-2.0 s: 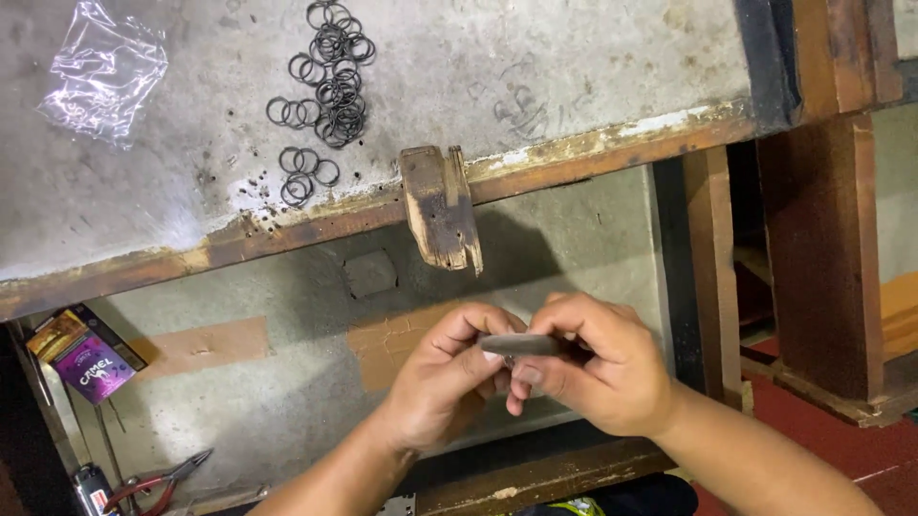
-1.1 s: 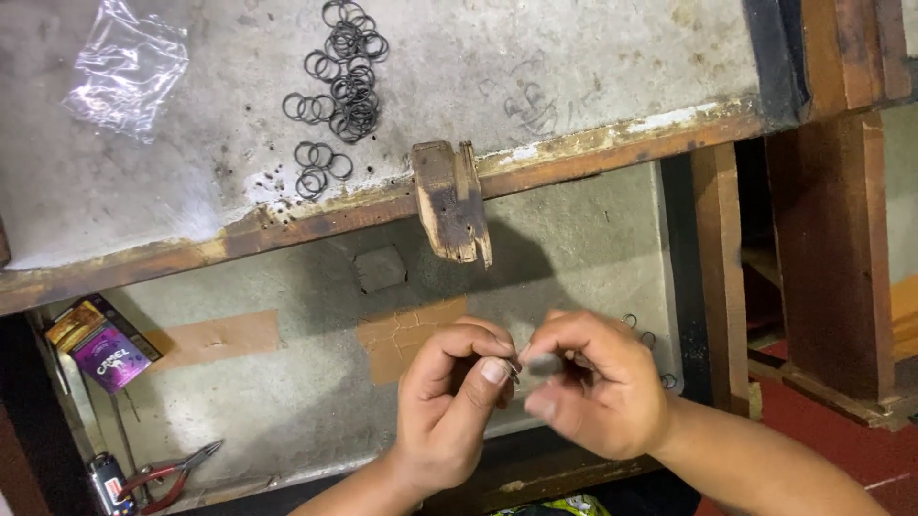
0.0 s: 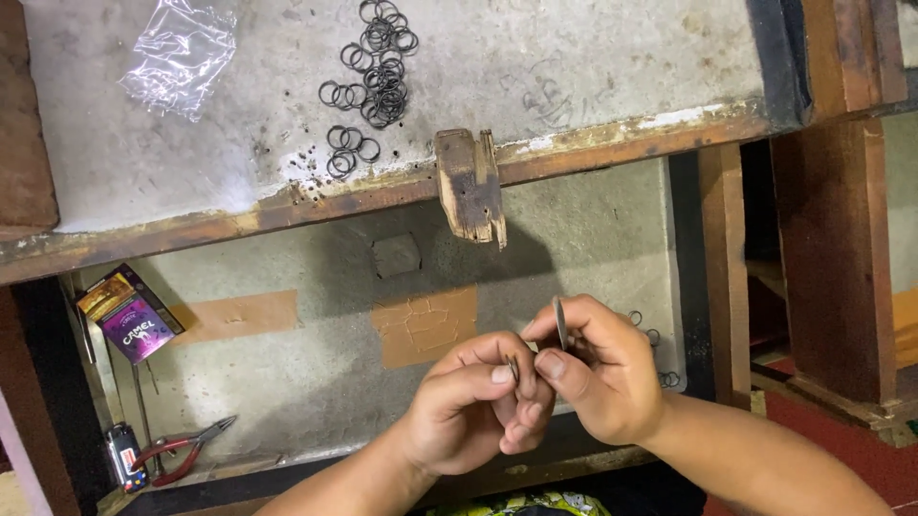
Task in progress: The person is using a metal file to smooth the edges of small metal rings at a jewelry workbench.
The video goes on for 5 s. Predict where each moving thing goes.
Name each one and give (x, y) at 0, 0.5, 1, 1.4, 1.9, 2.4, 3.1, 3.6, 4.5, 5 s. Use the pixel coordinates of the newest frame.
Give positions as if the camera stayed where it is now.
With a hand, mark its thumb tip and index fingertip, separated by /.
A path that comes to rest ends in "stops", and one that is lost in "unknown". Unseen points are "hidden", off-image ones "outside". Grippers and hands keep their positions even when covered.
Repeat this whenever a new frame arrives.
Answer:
metal hand file: (561, 327) (537, 275) (517, 223) (505, 217) (505, 219) (496, 226) (520, 242) (498, 222) stops
small dark metal ring: (514, 368) (511, 310) (509, 256) (512, 253) (513, 254) (511, 256) (502, 261) stops
left hand: (514, 378)/(523, 392) (515, 352)/(516, 368) (505, 267)/(507, 276) (509, 259)/(511, 270) (510, 260)/(510, 271) (511, 258)/(507, 271) (492, 261)/(495, 277) stops
right hand: (546, 356)/(530, 337) (556, 329)/(527, 301) (553, 270)/(532, 276) (542, 257)/(527, 282) (538, 258)/(528, 292) (539, 262)/(532, 284) (552, 276)/(541, 303) (527, 262)/(515, 283) (531, 262)/(522, 286) (532, 271)/(523, 295)

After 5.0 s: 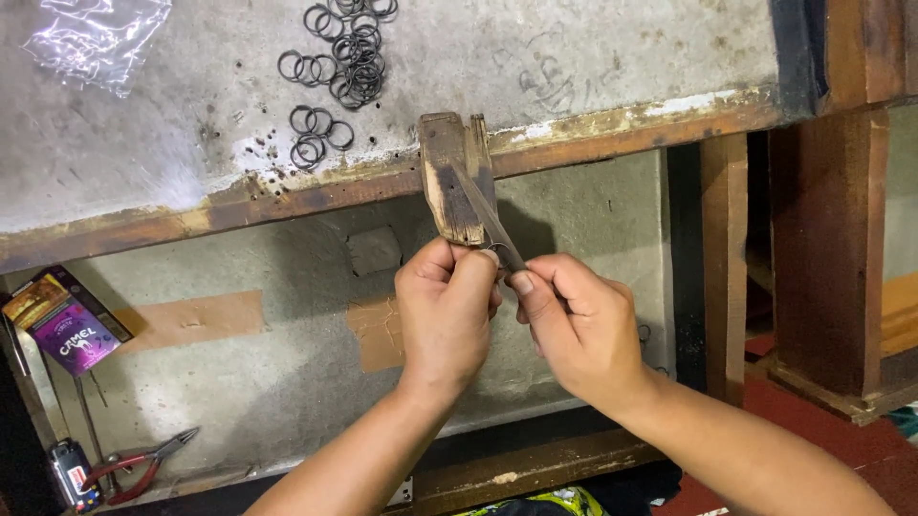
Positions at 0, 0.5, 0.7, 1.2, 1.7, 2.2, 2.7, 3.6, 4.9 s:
metal hand file: (491, 222) (521, 243) (492, 222) (527, 278) (497, 236) (557, 215) (571, 308) (576, 313) (531, 281)
small dark metal ring: (496, 258) (501, 256) (498, 256) (497, 255) (499, 257) (499, 263) (529, 340) (523, 335) (491, 261)
left hand: (485, 261)/(491, 281) (485, 262)/(484, 290) (488, 260)/(492, 278) (486, 258)/(492, 276) (486, 259)/(493, 276) (493, 262)/(494, 291) (524, 342)/(531, 325) (524, 329)/(534, 330) (489, 259)/(497, 279)
right hand: (528, 274)/(518, 299) (550, 302)/(539, 321) (528, 274)/(516, 305) (553, 316)/(544, 344) (536, 283)/(524, 307) (561, 293)/(546, 281) (545, 354)/(549, 330) (542, 355)/(559, 331) (575, 333)/(561, 292)

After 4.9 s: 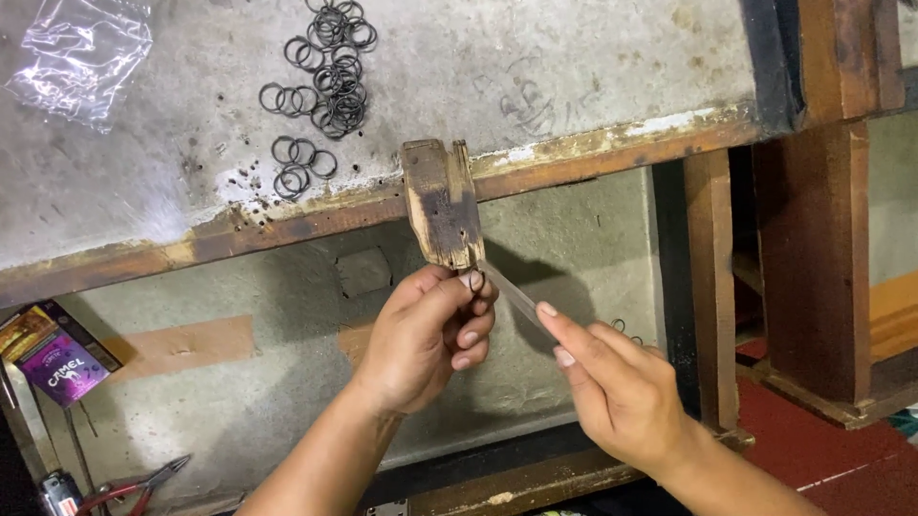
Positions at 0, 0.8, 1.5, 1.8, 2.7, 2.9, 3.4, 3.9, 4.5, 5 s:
metal hand file: (519, 301) (494, 275) (466, 237) (490, 270) (483, 264) (455, 235) (548, 316) (602, 368) (583, 363) (591, 385)
small dark metal ring: (478, 282) (475, 283) (476, 282) (477, 282) (476, 280) (477, 280) (511, 364) (542, 399) (531, 396) (537, 405)
left hand: (476, 281)/(485, 301) (479, 281)/(482, 308) (479, 280)/(474, 307) (481, 280)/(479, 306) (479, 282)/(463, 304) (481, 280)/(477, 299) (497, 365)/(500, 357) (522, 428)/(522, 408) (537, 441)/(520, 391) (529, 428)/(528, 400)
right hand: (564, 352)/(548, 313) (547, 319)/(526, 289) (525, 295)/(506, 260) (535, 324)/(521, 291) (529, 318)/(517, 282) (516, 294)/(489, 262) (514, 382)/(523, 358) (560, 398)/(545, 376) (550, 392)/(540, 372) (552, 404)/(545, 383)

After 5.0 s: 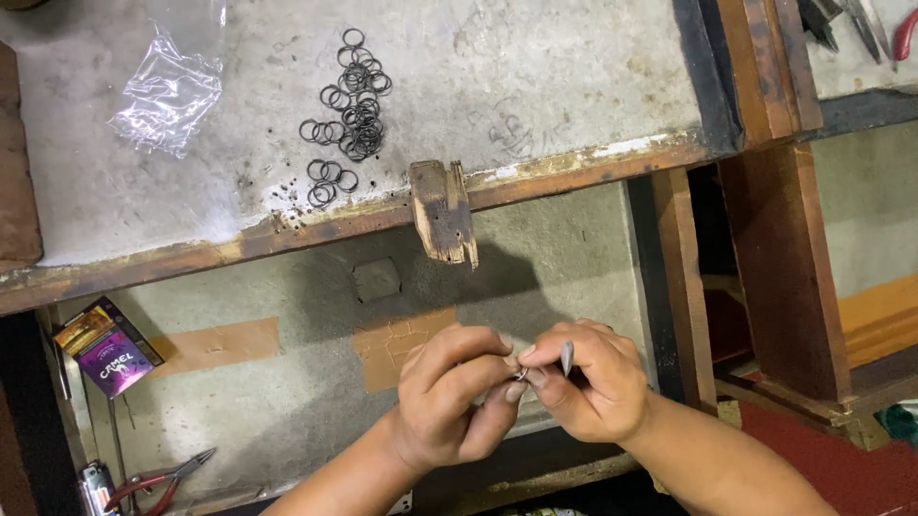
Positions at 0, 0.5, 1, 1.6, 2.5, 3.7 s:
metal hand file: (567, 357) (568, 347) (565, 349) (568, 370) (553, 330) (606, 259)
small dark metal ring: (519, 371) (532, 384) (530, 378) (518, 367) (518, 351) hidden
left hand: (511, 386)/(510, 365) (528, 399)/(520, 382) (529, 392)/(517, 378) (514, 370)/(505, 359) (515, 362)/(510, 351) (528, 357)/(520, 355)
right hand: (534, 373)/(528, 358) (541, 376)/(528, 361) (543, 370)/(529, 355) (534, 389)/(530, 368) (532, 357)/(527, 341) (572, 304)/(552, 290)

